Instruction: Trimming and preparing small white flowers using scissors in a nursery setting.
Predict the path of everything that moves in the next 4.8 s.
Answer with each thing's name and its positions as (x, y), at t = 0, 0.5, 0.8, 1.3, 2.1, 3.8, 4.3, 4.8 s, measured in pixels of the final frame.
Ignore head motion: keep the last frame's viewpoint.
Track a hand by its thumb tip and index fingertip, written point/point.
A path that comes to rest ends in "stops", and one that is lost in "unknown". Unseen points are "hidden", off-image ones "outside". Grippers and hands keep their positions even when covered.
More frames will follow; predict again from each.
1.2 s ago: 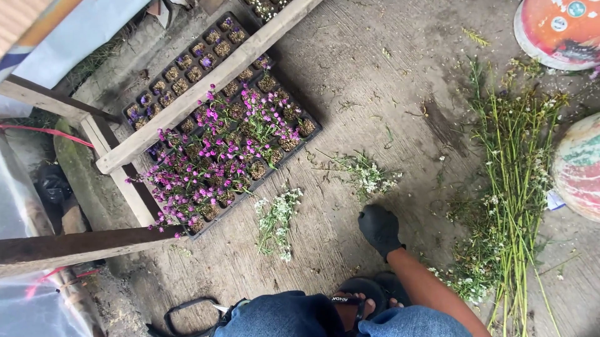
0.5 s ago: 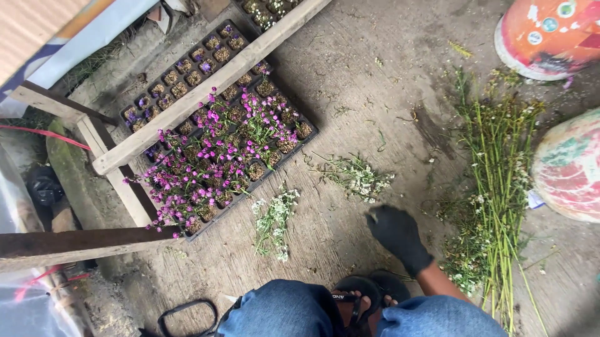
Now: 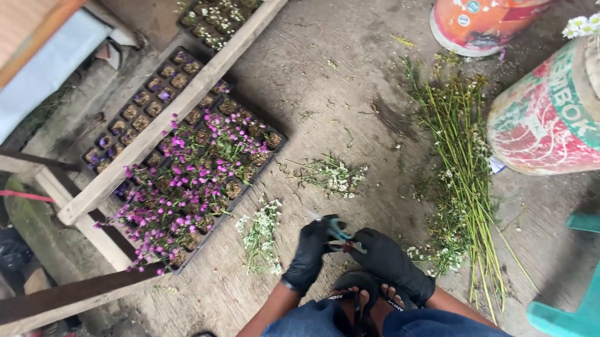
teal-handled scissors: (337, 238) (373, 234) (379, 244) (366, 245) (375, 254) (422, 202) hidden hidden
small white flower sprig: hidden hidden hidden hidden hidden (553, 69) (439, 111) (410, 137)
left hand: (326, 219)/(339, 219) (368, 220)/(375, 225) (377, 233)/(382, 235) (345, 217)/(348, 220) (318, 186)/(320, 188) (481, 273)/(507, 265) (409, 236)/(430, 250) (338, 240)/(375, 246)
right hand: (351, 249)/(350, 241) (385, 238)/(386, 228) (380, 251)/(382, 237) (365, 245)/(368, 234) (371, 256)/(375, 247) (428, 207)/(420, 198) unknown

